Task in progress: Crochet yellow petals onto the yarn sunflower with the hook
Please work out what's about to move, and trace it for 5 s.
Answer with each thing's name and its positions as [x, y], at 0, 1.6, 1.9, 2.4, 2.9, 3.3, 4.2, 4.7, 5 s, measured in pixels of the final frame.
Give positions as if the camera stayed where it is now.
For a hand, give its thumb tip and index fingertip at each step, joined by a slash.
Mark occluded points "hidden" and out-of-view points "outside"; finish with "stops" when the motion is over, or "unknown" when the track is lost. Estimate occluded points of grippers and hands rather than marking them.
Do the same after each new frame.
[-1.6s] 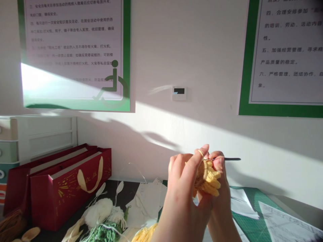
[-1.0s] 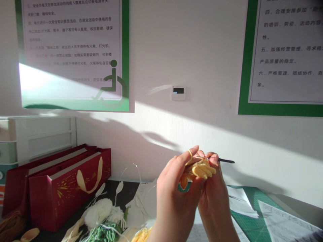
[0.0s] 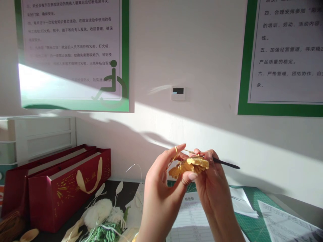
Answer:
yellow crocheted sunflower: [190, 167] [194, 172] [194, 173] [191, 173] [191, 174] [186, 173] [186, 172] [187, 181] [188, 181]
dark-handled crochet hook: [216, 160] hidden [213, 159] [212, 158] [212, 158] [209, 158] [208, 158] [213, 161] [216, 162]
left hand: [195, 171]/[184, 147] [186, 172]/[182, 151] [185, 169]/[180, 148] [183, 164]/[178, 146] [185, 167]/[181, 146] [176, 163]/[176, 147] [176, 162]/[178, 151] [174, 157]/[175, 143] [168, 155]/[170, 135]

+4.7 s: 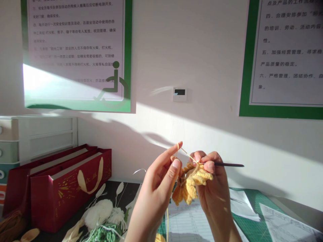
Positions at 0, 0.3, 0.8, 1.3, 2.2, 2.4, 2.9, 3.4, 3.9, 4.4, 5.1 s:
yellow crocheted sunflower: [192, 183] [194, 183] [185, 181] [191, 178] [193, 179] [194, 181] [194, 179] [203, 186] [198, 183] [203, 189] [198, 187]
dark-handled crochet hook: [218, 164] [221, 165] [224, 179] [233, 193] [225, 169] [224, 168] [232, 196] [245, 167] [239, 176] [244, 168] [246, 179]
left hand: [179, 159]/[180, 146] [173, 157]/[176, 138] [163, 157]/[171, 167] [210, 179]/[179, 138] [199, 176]/[172, 135] [199, 176]/[172, 135] [207, 181]/[181, 140] [211, 186]/[191, 144] [207, 187]/[190, 148] [206, 187]/[196, 154] [202, 183]/[194, 153]
right hand: [209, 160]/[205, 166] [210, 161]/[207, 167] [199, 169]/[198, 171] [209, 176]/[207, 172] [216, 165]/[213, 171] [219, 161]/[211, 169] [210, 178]/[211, 177] [241, 166]/[236, 170] [215, 170]/[218, 175] [241, 165]/[233, 170] [227, 174]/[226, 175]

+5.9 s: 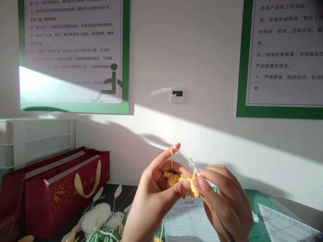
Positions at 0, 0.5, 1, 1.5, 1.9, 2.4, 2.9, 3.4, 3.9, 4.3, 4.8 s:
yellow crocheted sunflower: [186, 184] [187, 193] [189, 191] [187, 190] [188, 193] [185, 190] [188, 198] [189, 197] [192, 205] [193, 206] [186, 204]
dark-handled crochet hook: [209, 190] [222, 166] [228, 199] [212, 166] [233, 193] [211, 168] [231, 177] [215, 174] [228, 190] [220, 179] [211, 166]
left hand: [196, 185]/[180, 147] [186, 191]/[183, 152] [196, 191]/[187, 154] [188, 191]/[184, 151] [191, 191]/[188, 158] [187, 188]/[183, 154] [188, 195]/[188, 161] [191, 195]/[189, 162] [195, 203]/[185, 172] [193, 203]/[185, 149] [184, 196]/[182, 149]
right hand: [200, 179]/[198, 183] [221, 161]/[216, 173] [203, 179]/[204, 182] [207, 160]/[209, 174] [203, 178]/[204, 179] [203, 163]/[207, 175] [214, 172]/[213, 176] [198, 168]/[201, 176] [205, 180]/[207, 182] [206, 177]/[205, 178] [209, 160]/[210, 176]

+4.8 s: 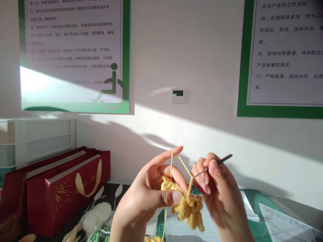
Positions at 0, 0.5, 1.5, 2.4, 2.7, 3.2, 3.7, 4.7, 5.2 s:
yellow crocheted sunflower: [187, 205] [194, 208] [194, 204] [190, 195] [189, 192] [191, 197] [187, 201] [186, 203] [190, 204]
dark-handled crochet hook: [212, 166] [236, 185] [216, 181] [211, 169] [217, 174] [227, 176] [218, 167] [239, 186] [235, 210]
left hand: [184, 197]/[183, 149] [194, 203]/[187, 152] [195, 199]/[188, 152] [192, 190]/[185, 149] [196, 177]/[182, 149] [197, 172]/[182, 153] [192, 175]/[183, 158] [196, 177]/[186, 161] [197, 177]/[186, 161]
right hand: [210, 160]/[211, 176] [210, 178]/[211, 181] [201, 180]/[202, 178] [203, 165]/[205, 175] [201, 171]/[204, 171] [204, 170]/[208, 172] [207, 167]/[206, 170] [214, 182]/[214, 181] [206, 188]/[205, 192]

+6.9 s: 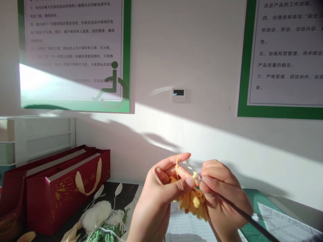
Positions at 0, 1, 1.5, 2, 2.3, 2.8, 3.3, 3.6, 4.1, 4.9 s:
dark-handled crochet hook: [230, 203] [225, 163] [234, 168] [247, 203] [213, 200] [219, 163] [214, 203] [236, 191] [212, 164] [230, 168]
left hand: [201, 179]/[191, 156] [199, 176]/[191, 163] [197, 176]/[191, 165] [200, 176]/[191, 163] [199, 173]/[185, 156] [196, 171]/[186, 161] [196, 171]/[185, 155] [198, 180]/[190, 160] [196, 175]/[188, 162] [193, 173]/[187, 164]
right hand: [204, 181]/[203, 186] [211, 165]/[211, 167] [220, 170]/[218, 171] [208, 186]/[210, 185] [198, 180]/[196, 185] [212, 160]/[210, 174] [196, 179]/[197, 185] [212, 182]/[212, 184] [203, 163]/[201, 168] [219, 168]/[217, 170]

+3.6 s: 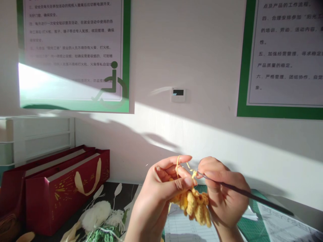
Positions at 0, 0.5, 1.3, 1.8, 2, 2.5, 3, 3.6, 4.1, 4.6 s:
yellow crocheted sunflower: [193, 203] [189, 203] [188, 201] [190, 201] [190, 199] [187, 196] [186, 194] [185, 196] [186, 191] [183, 210]
dark-handled crochet hook: [235, 189] [211, 163] [229, 167] [243, 177] [242, 204] [223, 199] [227, 165] [211, 170] [207, 200] [220, 167]
left hand: [197, 178]/[190, 159] [195, 174]/[187, 161] [193, 172]/[186, 163] [196, 172]/[188, 164] [196, 174]/[189, 164] [196, 172]/[182, 155] [192, 170]/[182, 155] [192, 168]/[181, 152] [197, 175]/[183, 155] [191, 179]/[183, 156]
right hand: [211, 181]/[212, 183] [202, 162]/[201, 167] [218, 167]/[217, 169] [218, 174]/[217, 175] [211, 182]/[203, 187] [194, 180]/[198, 188] [215, 162]/[211, 170] [197, 165]/[201, 173] [193, 178]/[189, 183] [216, 165]/[212, 173]

